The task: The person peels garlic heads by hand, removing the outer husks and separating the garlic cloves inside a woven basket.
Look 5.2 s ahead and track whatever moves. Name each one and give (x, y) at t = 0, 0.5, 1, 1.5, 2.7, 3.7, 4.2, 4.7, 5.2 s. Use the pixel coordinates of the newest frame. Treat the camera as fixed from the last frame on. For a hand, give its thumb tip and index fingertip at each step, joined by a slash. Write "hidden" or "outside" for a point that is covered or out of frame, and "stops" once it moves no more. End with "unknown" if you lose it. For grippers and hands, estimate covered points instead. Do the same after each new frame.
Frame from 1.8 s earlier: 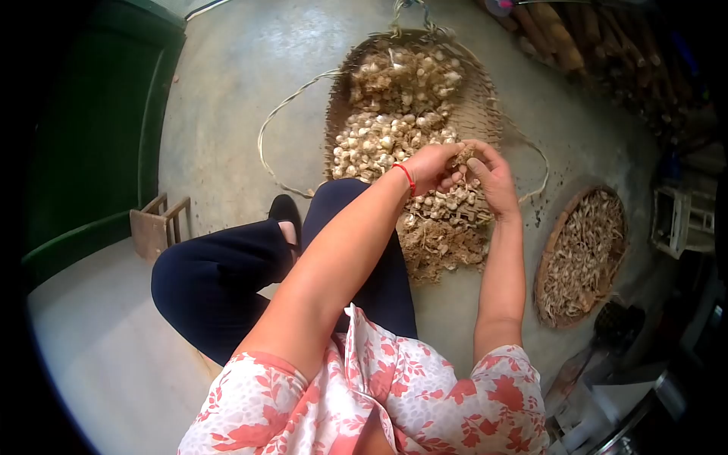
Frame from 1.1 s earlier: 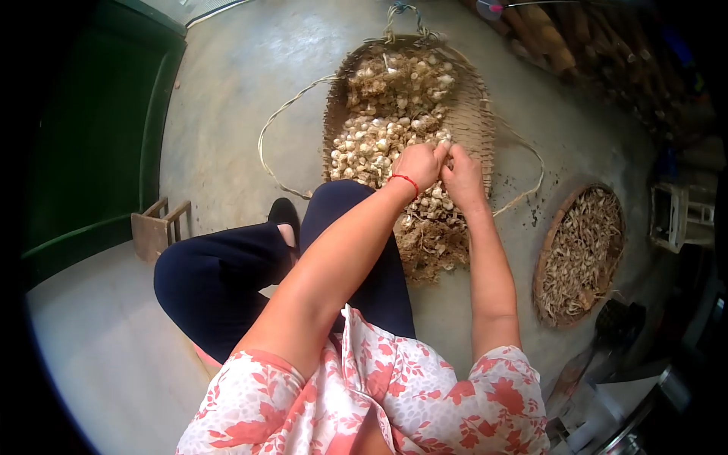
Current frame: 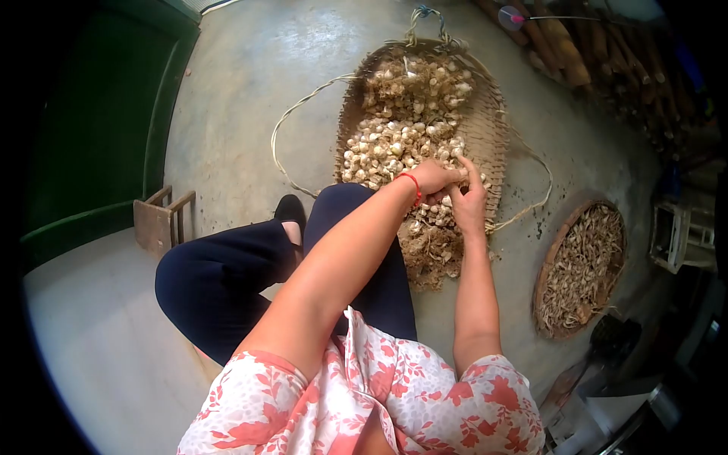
garlic head with dry husk: hidden hidden hidden (384, 83) (474, 158) hidden hidden hidden hidden
garlic head with dry husk: hidden hidden hidden hidden hidden (439, 146) (467, 157) (467, 148) (479, 147)
left hand: (463, 166)/(452, 182) (472, 164)/(450, 185) (426, 160)/(416, 154) (370, 137)/(372, 137) (462, 153)/(466, 145) (414, 204)/(413, 201) (466, 145)/(462, 151) (468, 142)/(461, 166) (434, 132)/(441, 145)
right hand: (447, 173)/(451, 167) (473, 175)/(464, 173) (465, 222)/(470, 209) (382, 97)/(379, 95) (493, 153)/(483, 142) (436, 154)/(439, 143) (478, 148)/(467, 151) (471, 145)/(462, 150) (498, 131)/(479, 140)

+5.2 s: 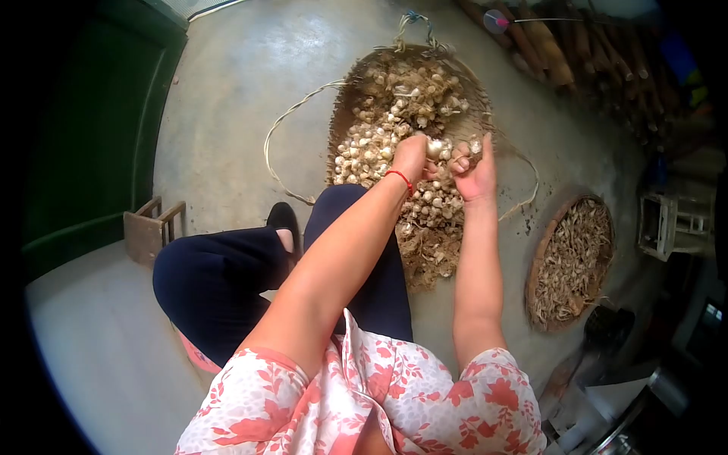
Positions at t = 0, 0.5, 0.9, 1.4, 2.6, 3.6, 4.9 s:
garlic head with dry husk: (469, 149) (464, 148) (466, 166) (466, 193) hidden hidden hidden
garlic head with dry husk: hidden hidden hidden hidden (430, 143) (456, 160) (449, 181)
left hand: (425, 136)/(432, 148) (451, 143)/(449, 157) (461, 177)/(450, 188) (458, 213)/(440, 216) (424, 138)/(426, 139) (431, 140)/(438, 155) (427, 163)/(424, 178)
right hand: (487, 133)/(469, 142) (483, 138)/(470, 130) (480, 150)/(477, 145) (482, 170)/(472, 180) (424, 151)/(435, 133) (476, 144)/(456, 149) (456, 174)/(447, 183)

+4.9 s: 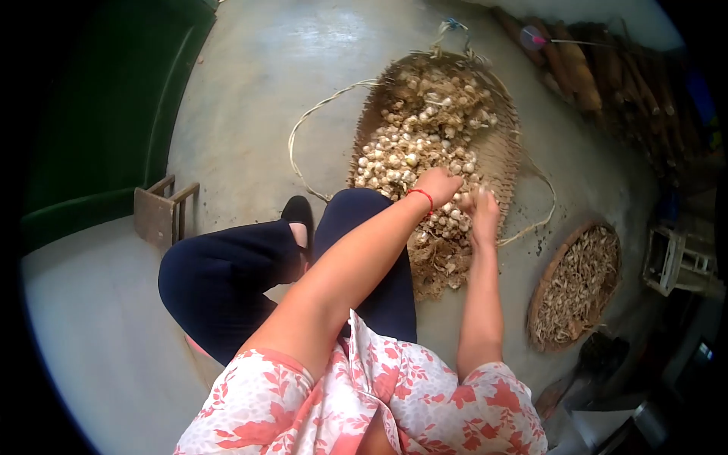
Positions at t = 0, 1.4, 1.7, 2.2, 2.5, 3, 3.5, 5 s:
garlic head with dry husk: hidden (488, 180) (478, 191) (461, 159) (464, 156) (478, 165) (472, 175) hidden
left hand: (452, 177)/(447, 191) (489, 171)/(488, 190) (485, 178)/(483, 184) (455, 151)/(455, 167) (456, 144)/(459, 162) (487, 169)/(469, 163) (468, 163)/(469, 175) (494, 200)/(491, 192)
right hand: (479, 190)/(470, 199) (476, 186)/(487, 173) (486, 175)/(477, 175) (464, 162)/(456, 166) (467, 156)/(464, 158) (484, 165)/(474, 166) (466, 169)/(468, 170) (475, 193)/(471, 192)

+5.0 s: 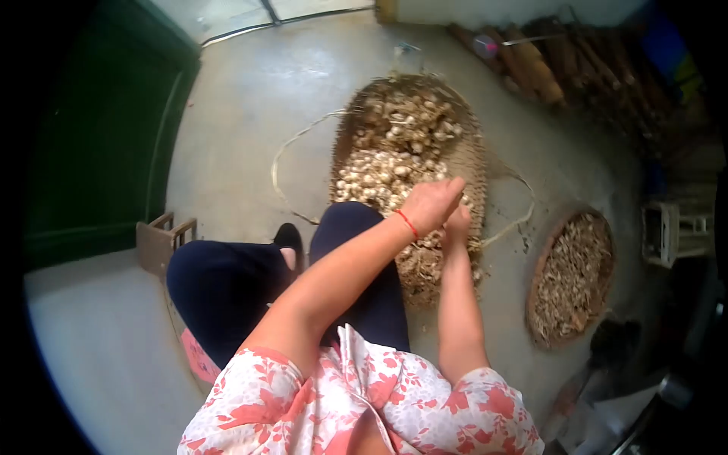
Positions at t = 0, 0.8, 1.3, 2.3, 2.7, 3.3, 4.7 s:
garlic head with dry husk: hidden (366, 140) (372, 138) (378, 160) (391, 175) (391, 166) hidden
left hand: (455, 196)/(450, 190) (301, 119)/(309, 118) (350, 129)/(353, 134) (381, 148)/(378, 160) (393, 160)/(395, 169) (387, 157)/(376, 180) (354, 154)/(359, 161)
right hand: (446, 199)/(442, 199) (370, 147)/(365, 137) (378, 139)/(382, 134) (377, 146)/(384, 159) (425, 182)/(419, 186) (395, 155)/(395, 157) (417, 264)/(422, 262)

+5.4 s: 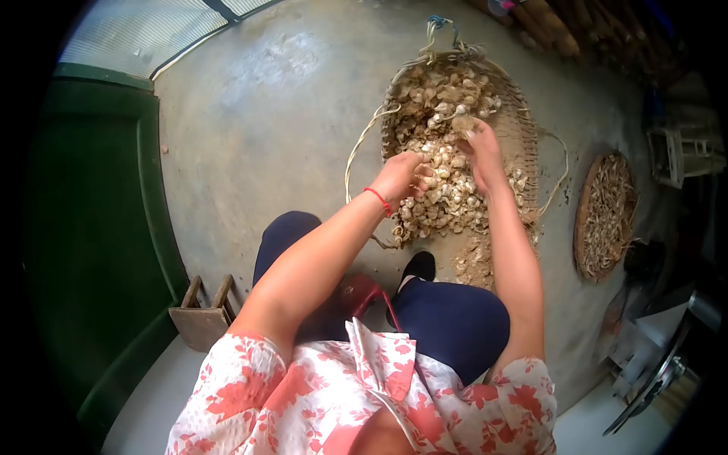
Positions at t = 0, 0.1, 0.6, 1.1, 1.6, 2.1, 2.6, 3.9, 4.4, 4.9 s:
garlic head with dry husk: (464, 125) (454, 145) (476, 193) (466, 192) (469, 174) hidden hidden hidden hidden hidden
garlic head with dry husk: hidden hidden hidden hidden hidden hidden hidden hidden (454, 105) (484, 150)
left hand: (419, 154)/(427, 160) (431, 150)/(444, 162) (469, 173)/(463, 201) (461, 167)/(453, 202) (461, 170)/(459, 188) (431, 157)/(427, 174) (415, 175)/(404, 168) (439, 184)/(438, 184) (414, 165)/(414, 164) (454, 148)/(461, 153)
right hand: (466, 129)/(464, 119) (467, 147)/(461, 131) (469, 204)/(476, 184) (456, 190)/(477, 173) (476, 171)/(458, 180) (504, 210)/(500, 212) (512, 179)/(509, 174) (497, 212)/(496, 204) (449, 114)/(455, 97) (496, 140)/(479, 141)

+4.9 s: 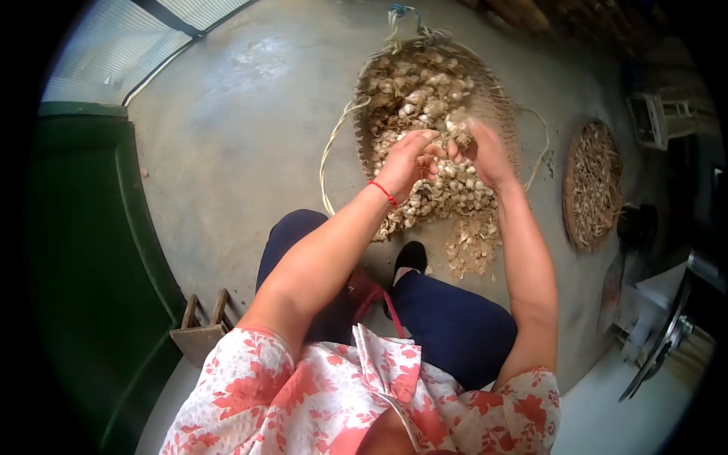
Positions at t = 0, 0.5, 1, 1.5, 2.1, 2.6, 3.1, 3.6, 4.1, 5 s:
garlic head with dry husk: (458, 132) (447, 148) (461, 176) hidden hidden hidden hidden hidden hidden hidden
garlic head with dry husk: hidden hidden hidden (438, 109) (449, 153) (439, 147) (440, 137) (442, 152) (437, 155) hidden
left hand: (427, 133)/(436, 138) (443, 137)/(452, 165) (432, 159)/(432, 163) (405, 161)/(400, 152) (438, 138)/(441, 153) (435, 134)/(444, 156) (424, 125)/(432, 142) (423, 137)/(432, 145) (432, 146)/(438, 147) (397, 152)/(398, 151)
right hand: (469, 120)/(452, 123) (451, 139)/(438, 146) (458, 167)/(454, 174) (436, 111)/(443, 106) (445, 162)/(455, 147) (439, 145)/(446, 148) (447, 128)/(442, 136) (455, 138)/(445, 142) (442, 158)/(446, 160) (422, 117)/(417, 107)

